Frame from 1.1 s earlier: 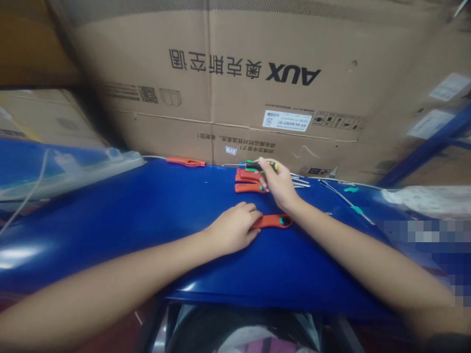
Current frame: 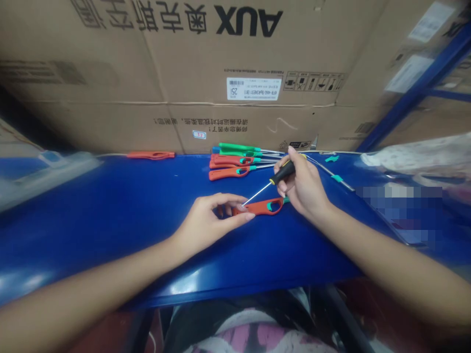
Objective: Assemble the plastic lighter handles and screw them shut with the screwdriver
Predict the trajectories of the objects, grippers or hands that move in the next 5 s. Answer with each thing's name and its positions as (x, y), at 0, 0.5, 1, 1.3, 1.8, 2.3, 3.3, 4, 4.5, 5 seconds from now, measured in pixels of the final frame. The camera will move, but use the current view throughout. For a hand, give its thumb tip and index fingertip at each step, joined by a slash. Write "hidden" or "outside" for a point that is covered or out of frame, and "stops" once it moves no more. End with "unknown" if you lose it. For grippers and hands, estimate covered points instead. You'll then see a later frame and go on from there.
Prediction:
black and yellow screwdriver: (277, 177) (281, 179) (283, 180) (283, 180) (276, 200) (272, 196) (270, 177) (274, 172) (269, 178) (267, 180)
left hand: (251, 216)/(247, 204) (250, 211)/(247, 212) (247, 215)/(248, 216) (247, 216)/(249, 217) (250, 235)/(253, 241) (253, 234)/(250, 239) (248, 226)/(249, 205) (243, 208)/(242, 209) (247, 216)/(247, 217) (243, 224)/(247, 205)
right hand: (289, 143)/(283, 167) (295, 147)/(289, 169) (297, 145)/(291, 168) (294, 148)/(290, 169) (274, 183)/(270, 183) (267, 201)/(270, 174) (263, 189)/(280, 146) (269, 182)/(291, 145) (264, 190)/(278, 150) (260, 195)/(276, 153)

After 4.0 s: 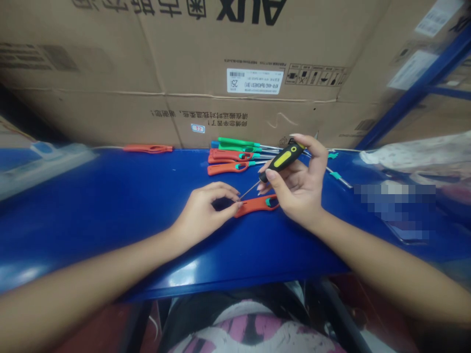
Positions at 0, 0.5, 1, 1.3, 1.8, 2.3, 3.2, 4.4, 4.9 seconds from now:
black and yellow screwdriver: (274, 167) (268, 172) (266, 175) (262, 180) (261, 180) (260, 183) (253, 177) (254, 185) (245, 175)
left hand: (241, 203)/(240, 204) (245, 211)/(245, 212) (241, 219)/(245, 200) (239, 220)/(246, 204) (240, 221)/(247, 205) (241, 223)/(248, 207) (245, 224)/(248, 208) (243, 223)/(251, 208) (242, 224)/(254, 204)
right hand: (268, 176)/(292, 139) (263, 185)/(279, 143) (259, 189)/(276, 147) (256, 197)/(272, 155) (255, 197)/(268, 155) (254, 199)/(268, 158) (252, 190)/(248, 150) (241, 183)/(231, 169) (250, 168)/(230, 146)

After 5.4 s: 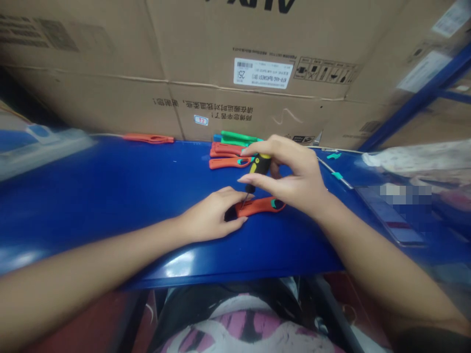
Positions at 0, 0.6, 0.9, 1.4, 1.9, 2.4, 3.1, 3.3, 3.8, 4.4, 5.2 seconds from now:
left hand: (243, 219)/(255, 201) (243, 219)/(256, 201) (244, 219)/(255, 202) (243, 218)/(252, 205) (244, 218)/(256, 203) (244, 218)/(251, 207) (246, 217)/(251, 204) (246, 217)/(244, 211) (246, 217)/(246, 207) (245, 217)/(244, 209) (247, 216)/(249, 206)
right hand: (247, 177)/(238, 154) (254, 166)/(236, 152) (257, 165)/(237, 147) (249, 177)/(234, 155) (255, 168)/(235, 149) (245, 182)/(237, 164) (253, 175)/(233, 161) (239, 187)/(239, 169) (240, 182)/(240, 162) (247, 180)/(230, 155) (245, 177)/(235, 154)

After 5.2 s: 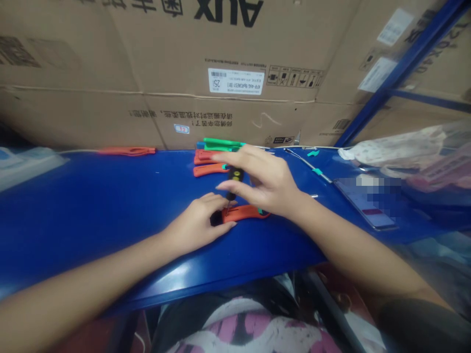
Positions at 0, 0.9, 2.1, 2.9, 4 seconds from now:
black and yellow screwdriver: (235, 182) (230, 173) (295, 162) (290, 164) hidden
orange utility lighter: (247, 213) (249, 213) (222, 148) stops
left hand: (234, 221)/(235, 211) (233, 224)/(239, 208) (205, 150)/(208, 148) (210, 151)/(208, 148) (141, 157)/(137, 157)
right hand: (221, 185)/(211, 164) (225, 182)/(219, 157) (298, 170)/(283, 164) (289, 174)/(280, 165) (277, 169)/(270, 157)

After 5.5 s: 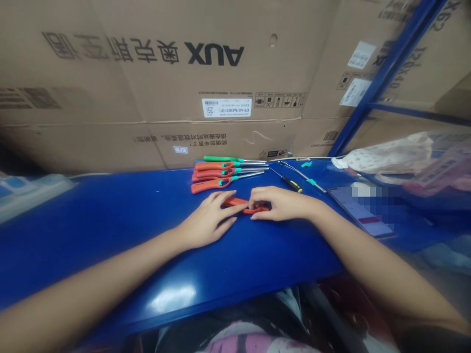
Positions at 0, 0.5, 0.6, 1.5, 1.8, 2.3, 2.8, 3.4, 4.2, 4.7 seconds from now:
orange plastic handle half: (245, 208) (242, 205) (241, 205) (237, 206) (236, 204) (231, 224) stops
orange plastic handle half: (243, 203) (242, 202) (242, 202) (239, 201) (244, 195) (237, 200) (239, 202) (233, 205) stops
metal lighter nozzle with green collar and wires: (310, 181) (310, 181) (310, 181) (310, 181) (310, 181) (310, 181) (310, 181) (308, 177) (270, 189) (275, 205)
left hand: (234, 219)/(247, 207) (232, 205)/(237, 202) (232, 207)/(237, 201) (230, 211)/(233, 197) (227, 210)/(229, 195) (225, 208)/(231, 197) (222, 219)/(239, 209) (237, 225)/(246, 207) (227, 204)/(223, 183) (233, 209)/(235, 206)
right hand: (253, 219)/(255, 213) (255, 208)/(261, 209) (254, 210)/(260, 210) (255, 198)/(259, 201) (259, 188)/(262, 194) (254, 210)/(256, 207) (252, 210)/(248, 209) (298, 175)/(298, 172) (262, 190)/(266, 188) (268, 210)/(269, 209)

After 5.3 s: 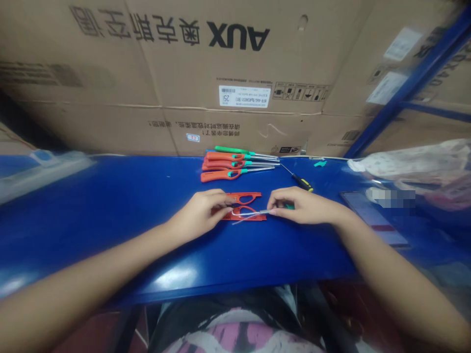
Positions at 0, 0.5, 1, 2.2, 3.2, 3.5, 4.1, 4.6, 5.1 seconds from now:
metal lighter nozzle with green collar and wires: (284, 208) (278, 212) (278, 213) (279, 213) (263, 213) stops
right hand: (271, 213)/(270, 214) (270, 214)/(267, 218) (270, 216)/(269, 222) (260, 215)/(266, 214) (238, 216)/(241, 217) (238, 218)/(241, 219) (238, 215)/(239, 217) (246, 230)/(248, 230) (242, 216)/(239, 214)

